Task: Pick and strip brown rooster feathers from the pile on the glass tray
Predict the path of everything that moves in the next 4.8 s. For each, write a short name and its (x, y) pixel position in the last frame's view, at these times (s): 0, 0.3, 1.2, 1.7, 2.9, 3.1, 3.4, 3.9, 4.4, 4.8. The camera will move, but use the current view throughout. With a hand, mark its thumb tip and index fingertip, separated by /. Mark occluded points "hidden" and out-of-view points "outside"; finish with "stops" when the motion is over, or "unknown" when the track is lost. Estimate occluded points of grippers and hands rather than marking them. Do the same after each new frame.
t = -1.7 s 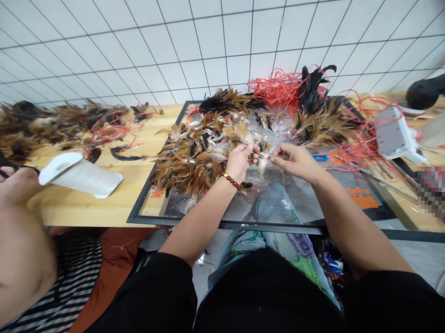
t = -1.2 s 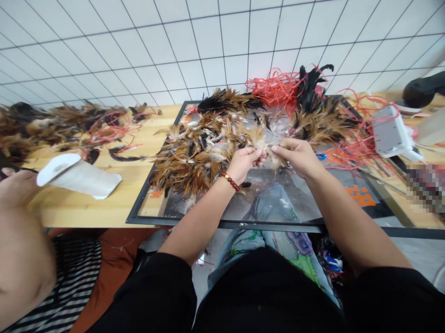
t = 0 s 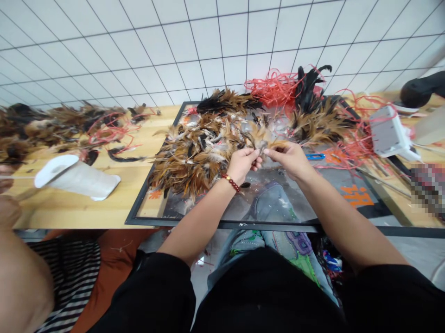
small bunch of brown feathers: (259, 139) (258, 141) (271, 144) (260, 135) (260, 140) (262, 139) (229, 127) (232, 130) (256, 139) (256, 138)
left hand: (259, 150)/(259, 157) (264, 152)/(263, 157) (272, 160)/(269, 167) (266, 148)/(266, 156) (265, 151)/(264, 157) (267, 154)/(266, 160) (242, 136)/(244, 141) (244, 141)/(247, 144) (261, 152)/(259, 157) (264, 153)/(265, 157)
right hand: (263, 152)/(269, 152) (271, 145)/(279, 151) (267, 152)/(273, 161) (271, 144)/(274, 148) (264, 151)/(269, 152) (264, 152)/(267, 152) (263, 153)/(256, 150) (266, 147)/(269, 150) (260, 152)/(262, 152) (264, 146)/(266, 146)

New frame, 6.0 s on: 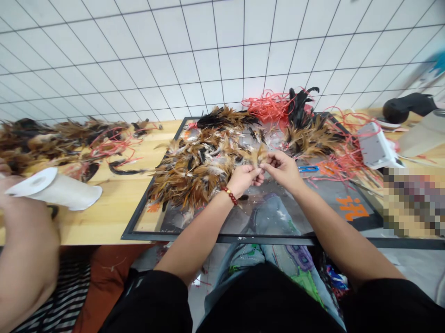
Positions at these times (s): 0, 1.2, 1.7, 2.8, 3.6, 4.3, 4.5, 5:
small bunch of brown feathers: (258, 155) (244, 151) (242, 151) (224, 144) (227, 144) (244, 146) (244, 147) (251, 150)
left hand: (264, 169)/(262, 174) (252, 163)/(255, 166) (249, 161)/(252, 164) (234, 154)/(237, 155) (236, 153)/(239, 156) (252, 158)/(253, 162) (253, 157)/(253, 160) (256, 160)/(255, 163)
right hand: (261, 165)/(262, 158) (270, 161)/(269, 161) (258, 164)/(261, 160) (266, 159)/(263, 158) (261, 161)/(262, 158) (265, 158)/(267, 147) (261, 158)/(261, 160) (255, 164)/(262, 164)

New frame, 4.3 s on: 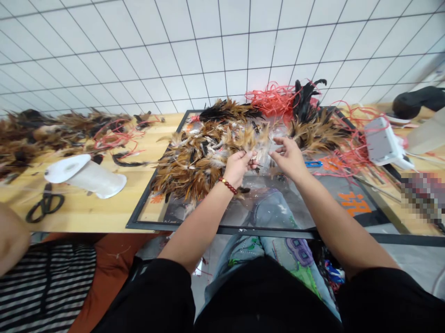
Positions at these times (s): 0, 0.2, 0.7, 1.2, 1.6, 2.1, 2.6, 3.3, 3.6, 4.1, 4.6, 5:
small bunch of brown feathers: (247, 140) (246, 140) (253, 143) (242, 143) (243, 142) (244, 144) (251, 145) (271, 152) (249, 143) (270, 150) (261, 145) (249, 146)
left hand: (255, 152)/(255, 155) (255, 151)/(256, 154) (259, 154)/(258, 157) (252, 154)/(255, 156) (252, 153)/(254, 155) (253, 155)/(254, 159) (259, 159)/(258, 163) (270, 163)/(265, 172) (254, 155)/(257, 158) (267, 162)/(270, 169) (261, 161)/(263, 163) (256, 156)/(258, 157)
right hand: (267, 152)/(270, 142) (263, 152)/(263, 154) (257, 157)/(264, 158) (264, 153)/(272, 156) (262, 156)/(265, 155) (259, 158)/(264, 157) (263, 156)/(266, 151) (261, 159)/(264, 159) (268, 154)/(270, 150) (262, 156)/(269, 163) (262, 154)/(265, 153) (257, 161)/(256, 157)

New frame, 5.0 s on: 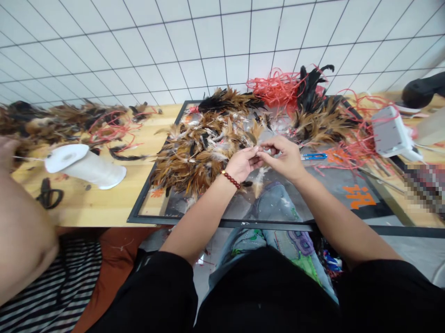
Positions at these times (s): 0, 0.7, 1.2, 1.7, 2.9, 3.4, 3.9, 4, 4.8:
small bunch of brown feathers: (252, 137) (237, 129) (262, 137) (267, 139) (266, 140) (251, 131) (252, 134) (248, 131) (256, 135)
left hand: (259, 148)/(260, 149) (248, 140)/(250, 143) (264, 150)/(264, 153) (267, 151)/(267, 156) (258, 152)/(255, 159) (254, 145)/(256, 149) (259, 147)/(260, 151) (254, 144)/(255, 148) (260, 149)/(261, 152)
right hand: (260, 153)/(258, 149) (259, 165)/(260, 167) (265, 148)/(270, 148) (268, 144)/(273, 146) (266, 156)/(264, 157) (276, 147)/(278, 148) (272, 143)/(276, 148) (273, 141)/(279, 145) (271, 152)/(276, 154)

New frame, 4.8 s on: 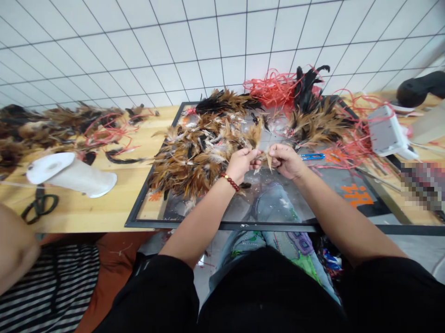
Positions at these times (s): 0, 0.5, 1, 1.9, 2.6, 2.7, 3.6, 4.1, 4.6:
small bunch of brown feathers: (254, 136) (241, 137) (250, 122) (252, 125) (245, 123) (247, 125) (234, 112) (244, 119) (260, 126)
slim tan feather: (269, 162) (274, 194) stops
left hand: (258, 150)/(259, 153) (249, 146)/(251, 148) (257, 136)/(258, 138) (255, 137)/(255, 140) (250, 136)/(254, 139) (252, 137)/(255, 139) (243, 126)/(246, 129) (251, 133)/(252, 137) (256, 138)/(256, 144)
right hand: (269, 153)/(274, 155) (267, 152)/(267, 141) (263, 137)/(268, 141) (256, 133)/(260, 134) (259, 134)/(265, 139) (258, 135)/(263, 139) (271, 144)/(267, 146) (265, 141)/(261, 142) (263, 136)/(261, 135)

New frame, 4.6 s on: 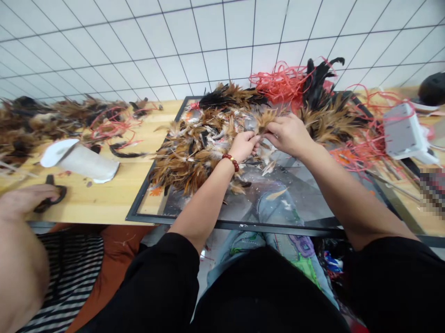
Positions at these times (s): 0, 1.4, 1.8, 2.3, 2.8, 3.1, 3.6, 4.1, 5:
small bunch of brown feathers: (265, 123) (256, 120) (264, 120) (243, 114) (239, 113) (240, 113) (253, 115) (263, 123) (250, 118)
left hand: (260, 136)/(260, 142) (260, 133)/(260, 137) (266, 137)/(264, 142) (252, 127)/(253, 130) (248, 127)/(250, 130) (248, 127)/(251, 129) (254, 131)/(255, 134) (264, 139)/(263, 145) (255, 133)/(257, 135)
right hand: (267, 134)/(265, 132) (270, 129)/(265, 129) (269, 129)/(266, 130) (273, 151)/(271, 153) (276, 135)/(271, 134) (258, 149)/(256, 149) (266, 139)/(263, 140) (267, 135)/(264, 137) (265, 133)/(269, 136)

